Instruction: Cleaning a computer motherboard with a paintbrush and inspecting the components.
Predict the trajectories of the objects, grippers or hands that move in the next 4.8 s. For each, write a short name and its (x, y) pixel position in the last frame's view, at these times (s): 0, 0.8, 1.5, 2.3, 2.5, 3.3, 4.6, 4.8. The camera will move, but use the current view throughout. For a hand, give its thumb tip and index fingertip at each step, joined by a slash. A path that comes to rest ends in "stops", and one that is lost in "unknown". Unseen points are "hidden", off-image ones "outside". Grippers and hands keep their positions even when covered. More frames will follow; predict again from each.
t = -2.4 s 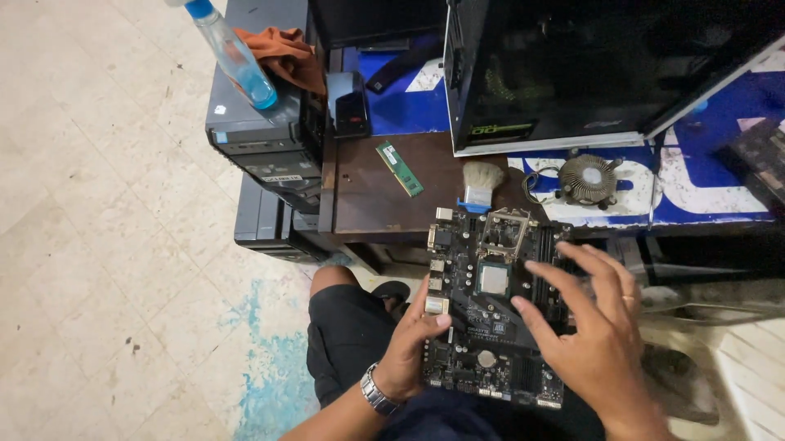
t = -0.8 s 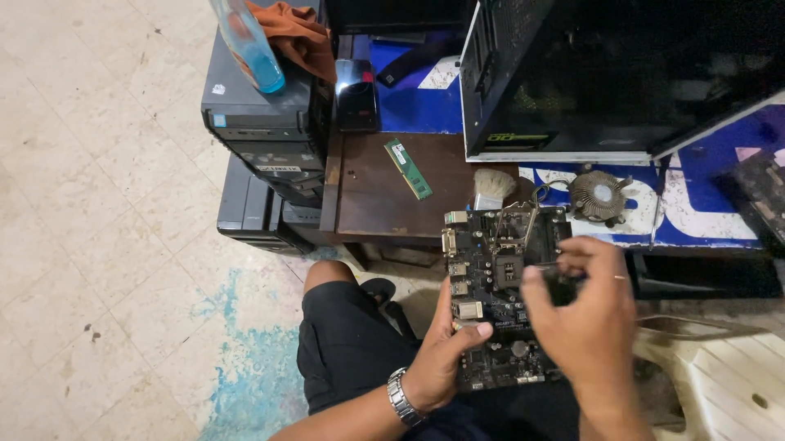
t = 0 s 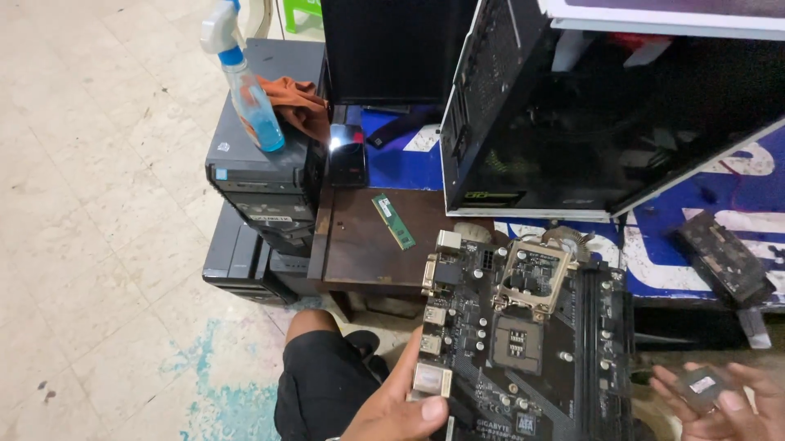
black motherboard: (525, 365) (528, 373) (501, 355) (491, 376) (500, 388) (520, 408) (500, 385) (496, 382)
square CPU chip: (703, 386) (689, 377) (681, 357) (543, 363) (561, 387) (571, 428) (504, 352) (500, 350)
left hand: (426, 379)/(416, 334) (421, 394)/(422, 335) (421, 354)/(414, 323) (433, 396)/(415, 330) (431, 411)/(417, 337) outside/(425, 350) (454, 402)/(436, 331) (452, 398)/(436, 330)
right hand: (723, 400)/(730, 370) (708, 391)/(710, 362) (654, 372)/(696, 335) (542, 385)/(550, 337) (558, 420)/(570, 351) outside/(579, 391) (506, 380)/(505, 330) (500, 373)/(501, 328)

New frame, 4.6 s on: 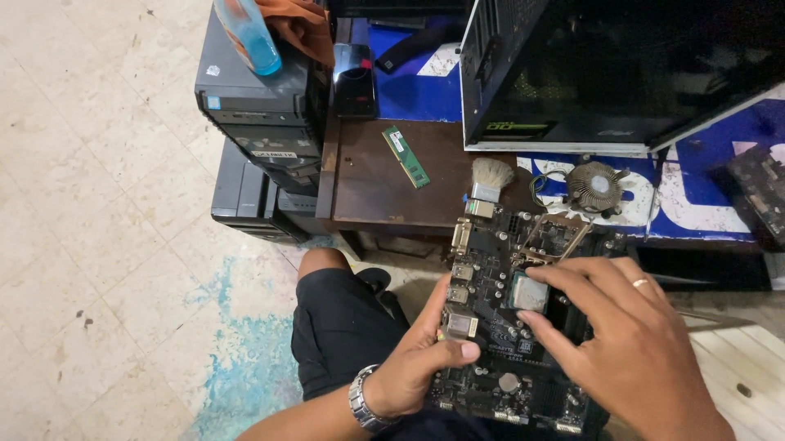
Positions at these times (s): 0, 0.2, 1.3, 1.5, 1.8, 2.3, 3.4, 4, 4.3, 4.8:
black motherboard: (521, 325) (518, 322) (511, 318) (510, 317) (506, 315) (497, 321) (493, 303) (488, 303) (480, 298) (384, 255)
square CPU chip: (530, 293) (525, 291) (516, 287) (514, 287) (506, 284) (499, 292) (494, 275) (487, 278) (481, 275) (375, 232)
blue-handled paintbrush: (488, 186) (488, 186) (488, 186) (488, 186) (488, 186) (488, 186) (488, 186) (488, 186) (488, 186) (515, 209)
left hand: (473, 341)/(453, 269) (472, 338)/(454, 268) (467, 333)/(468, 266) (466, 332)/(470, 268) (459, 328)/(463, 266) (447, 332)/(455, 270) (451, 319)/(451, 258) (448, 313)/(453, 258) (443, 307)/(448, 263) (347, 275)/(358, 259)
right hand: (529, 321)/(532, 270) (524, 314)/(528, 268) (518, 314)/(521, 268) (515, 314)/(518, 268) (560, 268)/(571, 249) (566, 254)/(558, 225) (550, 285)/(532, 277) (512, 298)/(572, 232) (511, 295)/(554, 241) (482, 245)/(480, 224)

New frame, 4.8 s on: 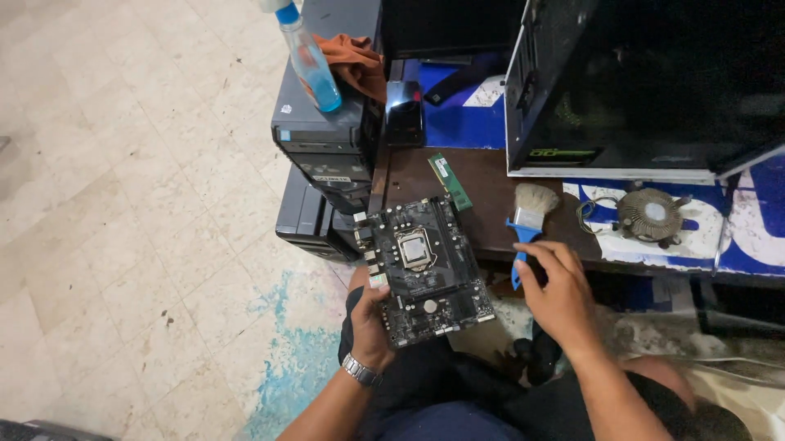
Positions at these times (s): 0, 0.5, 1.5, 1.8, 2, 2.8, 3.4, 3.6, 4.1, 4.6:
black motherboard: (422, 272) (417, 272) (455, 238) (460, 226) stops
square CPU chip: (415, 250) (408, 252) (452, 219) (459, 209) stops
green RAM stick: (450, 181) (447, 180) (552, 249) (600, 277) (613, 294) (595, 334) (514, 270) (544, 294) (530, 294) (551, 317)
blue-handled paintbrush: (527, 225) (531, 221) (537, 222) (570, 247) (577, 255) (552, 347) (627, 327) (560, 327) (665, 292) (617, 343)
left hand: (387, 288)/(398, 274) (379, 282)/(375, 250) (426, 236)/(418, 223) (442, 224)/(426, 212) (457, 230)/(422, 206) (545, 318)/(551, 296) (497, 291)/(495, 299) (509, 308)/(512, 309) (500, 304)/(501, 310) (521, 317)/(534, 314)
right hand: (518, 267)/(516, 247) (453, 206)/(462, 177) (552, 277)/(544, 282) (603, 310)/(593, 306) (618, 328)/(606, 322) (602, 354)/(606, 362) (673, 349)/(706, 342) (613, 348)/(609, 332) (670, 317)/(673, 309) (592, 327)/(590, 313)

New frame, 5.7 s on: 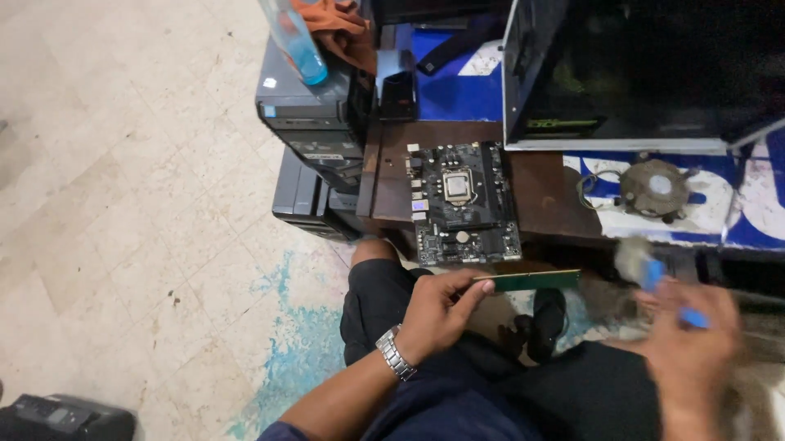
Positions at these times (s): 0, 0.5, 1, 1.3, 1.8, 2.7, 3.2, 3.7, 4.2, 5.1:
green RAM stick: (527, 281) (333, 102) (332, 84) (318, 89) stops
blue-handled paintbrush: (653, 276) (656, 297) (645, 299) (634, 300) (700, 189) (712, 323) (652, 334) (577, 319) (602, 316) (687, 334)
round CPU cooler: (655, 187) (655, 187) (655, 187) (655, 187) (652, 188) (565, 317) (523, 320) (523, 287) (559, 261) (628, 279)
left hand: (488, 280)/(495, 279) (292, 132)/(302, 119) (292, 125)/(304, 90) (314, 158)/(322, 129) (447, 263)/(464, 262) (589, 363)/(585, 250) (532, 358)/(510, 255) (521, 314)/(502, 253) (528, 250)/(531, 187) (433, 109)/(380, 54)
right hand: (668, 290)/(656, 298) (644, 299)/(619, 313) unknown

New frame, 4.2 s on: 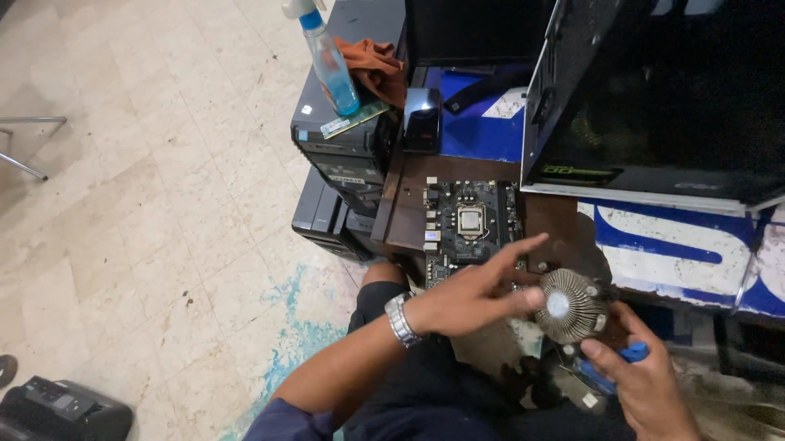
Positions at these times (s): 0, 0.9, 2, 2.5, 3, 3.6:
blue-handled paintbrush: (607, 366) (694, 397) hidden hidden hidden (599, 356)
round CPU cooler: (569, 306) (644, 333) hidden hidden hidden (535, 300)
black smartphone: (421, 120) (434, 116) (314, 205) (320, 197) (323, 207) (323, 207)
left hand: (535, 292)/(544, 232) (459, 147)/(416, 93) (323, 224)/(296, 206) (327, 211)/(303, 195) (341, 234)/(328, 227) (549, 323)/(533, 254)
right hand: (583, 340)/(589, 305) (676, 380)/(681, 332) unknown

